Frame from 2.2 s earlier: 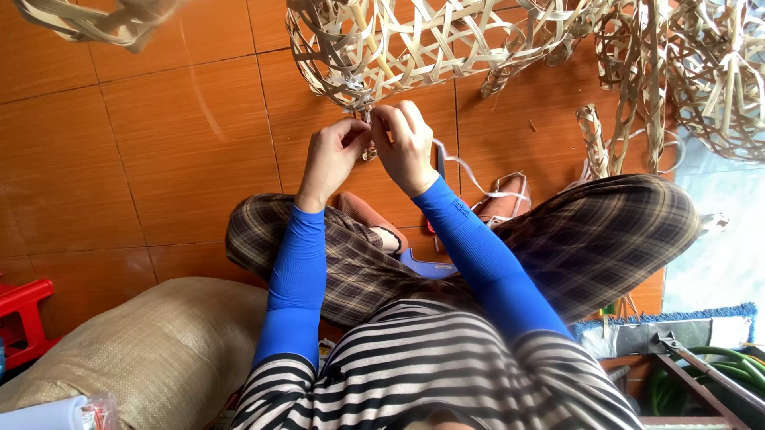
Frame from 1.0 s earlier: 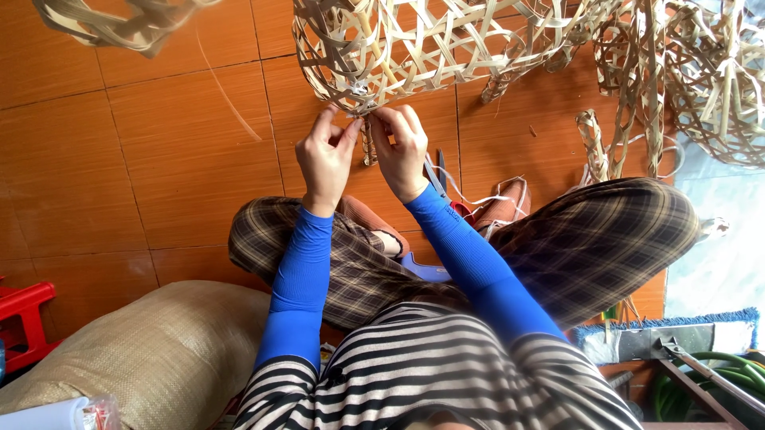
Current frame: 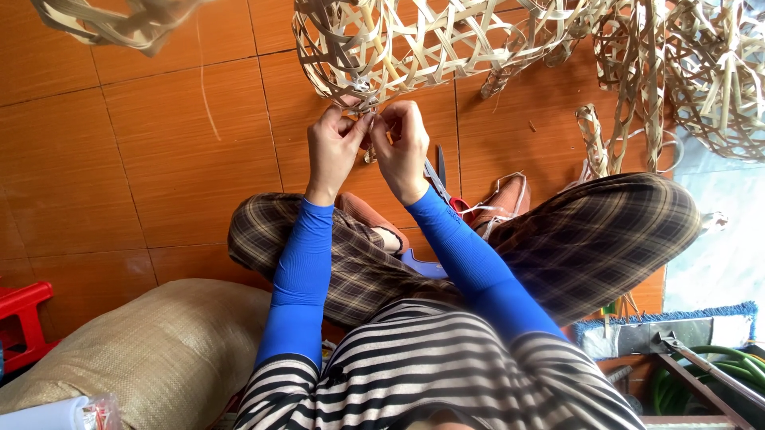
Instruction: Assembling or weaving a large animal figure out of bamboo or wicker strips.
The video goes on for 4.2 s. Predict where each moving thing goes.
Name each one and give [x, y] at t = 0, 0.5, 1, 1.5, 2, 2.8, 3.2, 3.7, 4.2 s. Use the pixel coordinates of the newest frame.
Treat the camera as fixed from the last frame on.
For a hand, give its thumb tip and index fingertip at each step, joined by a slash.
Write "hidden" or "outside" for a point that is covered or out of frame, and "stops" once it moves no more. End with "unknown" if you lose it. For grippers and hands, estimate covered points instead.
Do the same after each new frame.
woven bamboo animal figure: [412, 36] [412, 35] [411, 33] [411, 32] [422, 26] [424, 18] [427, 27] [433, 21] [433, 7]
white tying string: [448, 198] [463, 175] [453, 184] [468, 198] [469, 191] [469, 209] [462, 202] [455, 243] [433, 179]
left hand: [368, 114]/[360, 96] [367, 112]/[361, 99] [365, 111]/[363, 96] [366, 110]/[366, 94] [370, 113]/[368, 98] [372, 105]/[379, 98] [379, 111]/[385, 110] [379, 103]/[387, 102] [382, 99]/[394, 96]
right hand: [379, 117]/[388, 115] [377, 115]/[387, 115] [374, 114]/[379, 104] [376, 117]/[379, 104] [380, 116]/[380, 106] [383, 125]/[385, 101] [384, 117]/[394, 110] [397, 98]/[399, 95] [402, 94]/[406, 92]

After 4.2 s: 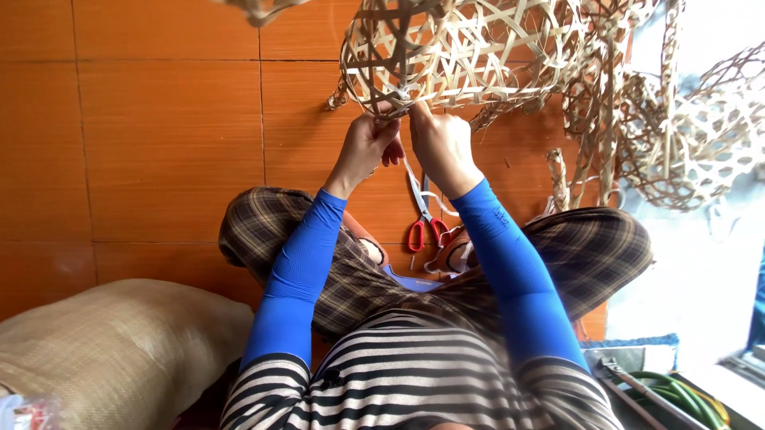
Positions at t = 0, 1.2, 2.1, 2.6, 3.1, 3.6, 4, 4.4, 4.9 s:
left hand: [397, 119]/[407, 118] [410, 128]/[417, 123] [411, 129]/[417, 102] [412, 129]/[418, 101] [416, 130]/[411, 136] [414, 121]/[424, 103] [414, 122]/[424, 114] [415, 122]/[424, 97] [415, 126]/[422, 102]
right hand: [414, 117]/[418, 116] [417, 121]/[415, 117] [427, 118]/[423, 114] [429, 115]/[425, 113] [441, 122]/[442, 117] [442, 121]/[441, 120] [438, 117]/[434, 100] [438, 110]/[440, 114] [431, 119]/[438, 117]

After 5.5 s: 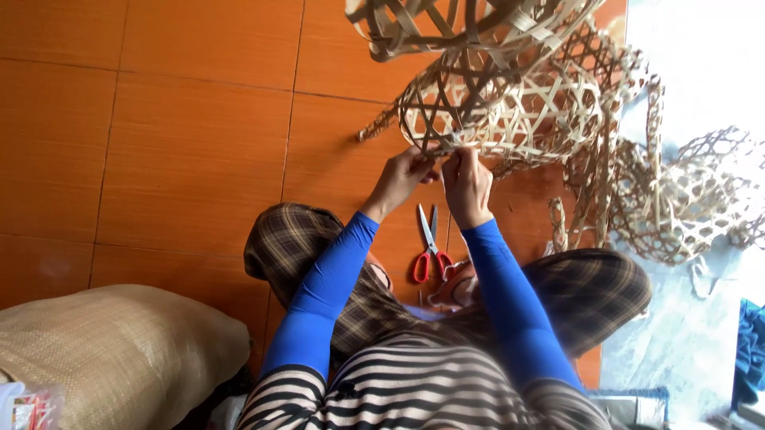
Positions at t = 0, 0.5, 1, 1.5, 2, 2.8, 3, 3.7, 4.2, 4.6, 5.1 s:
woven bamboo animal figure: [490, 105] [496, 107] [500, 104] [500, 102] [495, 105] [484, 95] [483, 92] [491, 93] [489, 127] [487, 135] [470, 131]
white tying string: [448, 155] [448, 287] [445, 218] [460, 265] [453, 179] [439, 170] [443, 179] [454, 226] [470, 227] [468, 209] [491, 250]
left hand: [432, 159]/[439, 144] [439, 180]/[436, 184] [437, 162]/[435, 149] [444, 170]/[439, 164] [442, 155]/[440, 153] [424, 147]/[418, 146] [417, 141]/[410, 146] [438, 165]/[443, 157] [426, 128]/[433, 134] [439, 133]/[441, 120] [437, 137]/[436, 133]
right hand: [450, 156]/[457, 155] [456, 149]/[458, 146] [461, 149]/[463, 142] [464, 151]/[468, 147] [471, 140]/[466, 146] [467, 137]/[463, 139] [463, 137]/[456, 139] [450, 152]/[451, 146] [445, 138]/[448, 139] [441, 133]/[441, 133] [491, 108]/[488, 112]

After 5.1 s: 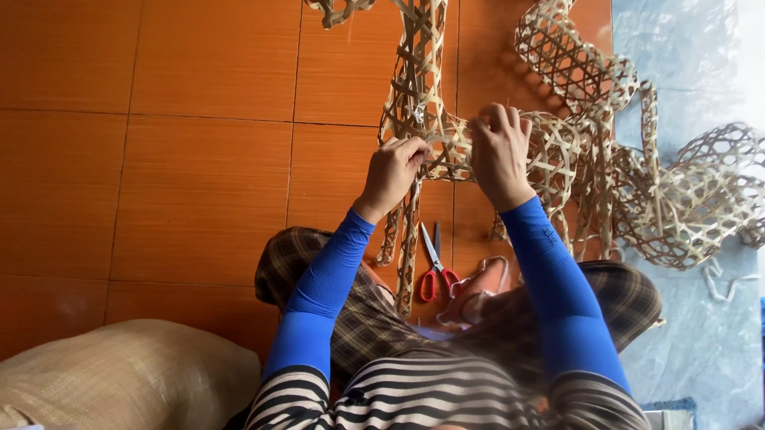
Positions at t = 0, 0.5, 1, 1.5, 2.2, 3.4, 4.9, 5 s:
white tying string: [490, 260] [428, 145] [454, 185] [481, 226] [509, 266] [495, 223] [460, 243] [466, 244]
left hand: [429, 154]/[427, 151] [425, 152]/[420, 154] [420, 149]/[416, 142] [415, 153]/[416, 147] [421, 168]/[424, 156] [435, 199]/[433, 200] [425, 183]/[421, 180] [426, 182]/[419, 179]
right hand: [477, 123]/[474, 127] [432, 153]/[435, 139] [421, 168]/[421, 153] [426, 162]/[425, 159] [447, 138]/[451, 141] [452, 183]/[454, 177] [435, 188]/[429, 178] [433, 186]/[432, 176]

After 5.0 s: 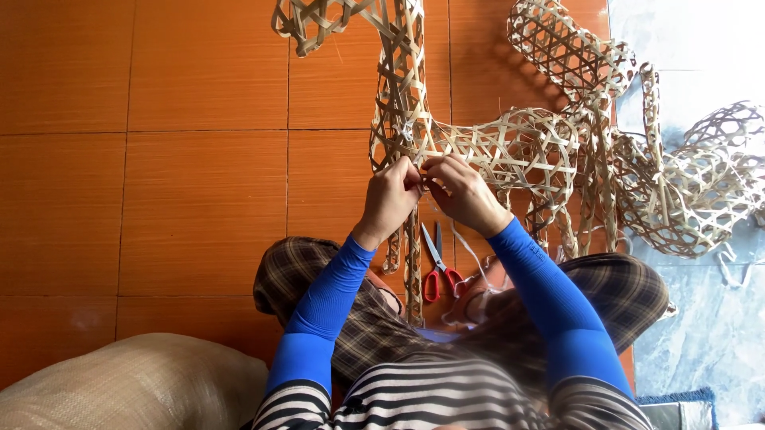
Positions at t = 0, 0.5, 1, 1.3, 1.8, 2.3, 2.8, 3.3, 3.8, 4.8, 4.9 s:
woven bamboo animal figure: [460, 146] [459, 143] [459, 146] [456, 140] [458, 130] [425, 122] [439, 139] [449, 146] [449, 144] [451, 117] [448, 118]
white tying string: [464, 242] [472, 241] [457, 247] [459, 247] [438, 245] [433, 195] [433, 195] [433, 195] [433, 195] [419, 233] [418, 235]
left hand: [422, 182]/[415, 180] [429, 176]/[424, 177] [421, 177]/[417, 176] [428, 184]/[424, 183] [433, 218]/[420, 207] [400, 214]/[394, 202] [374, 175]/[369, 162] [380, 174]/[375, 161] [387, 175]/[363, 149] [401, 161]/[412, 164] [397, 162]/[407, 164]
right hand: [429, 186]/[427, 176] [430, 176]/[418, 165] [429, 179]/[424, 171] [436, 168]/[435, 166] [426, 152]/[430, 153] [498, 191]/[519, 153] [476, 175]/[484, 164] [482, 170]/[494, 154] [443, 286]/[450, 283] [433, 276]/[438, 276] [438, 277]/[441, 280]

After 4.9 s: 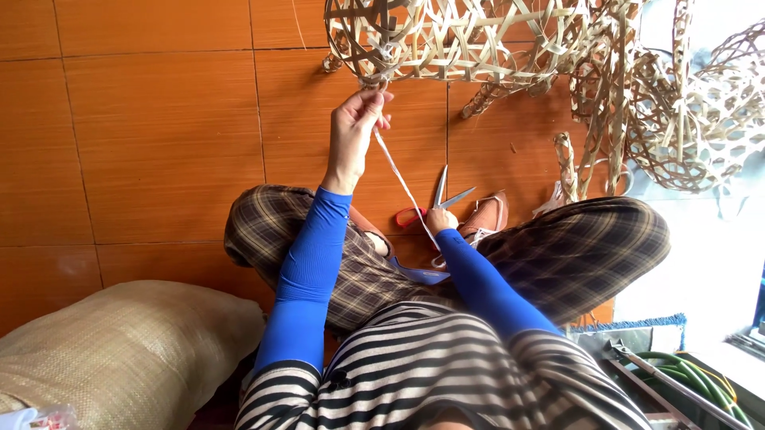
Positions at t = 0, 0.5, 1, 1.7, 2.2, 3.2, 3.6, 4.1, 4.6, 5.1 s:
woven bamboo animal figure: [442, 38] [451, 38] [437, 67] [435, 61] [441, 29] [449, 16] outside [503, 33] [458, 79] [482, 85]
red-handled scissors: [433, 208] [445, 205] [445, 188] [462, 148] [427, 181] [419, 192] stops
white tying string: [404, 185] [404, 189] [403, 183] [409, 175] [406, 172] [433, 237] stops
left hand: [379, 98]/[391, 100] [383, 101]/[390, 100] [378, 104]/[383, 102] [376, 104]/[381, 104] [368, 97]/[370, 97] [371, 104]/[349, 75] [422, 115]/[415, 107] [409, 129]/[402, 95] [384, 101]/[371, 66] [381, 91]/[375, 75]
right hand: [428, 215]/[431, 218] [428, 213]/[436, 215] [443, 175]/[435, 183] [467, 128]/[454, 143] [432, 209]/[428, 192] [421, 214]/[426, 196] [409, 124]/[419, 96] [468, 126]/[467, 112] [454, 147]/[453, 135] [507, 175]/[506, 163]

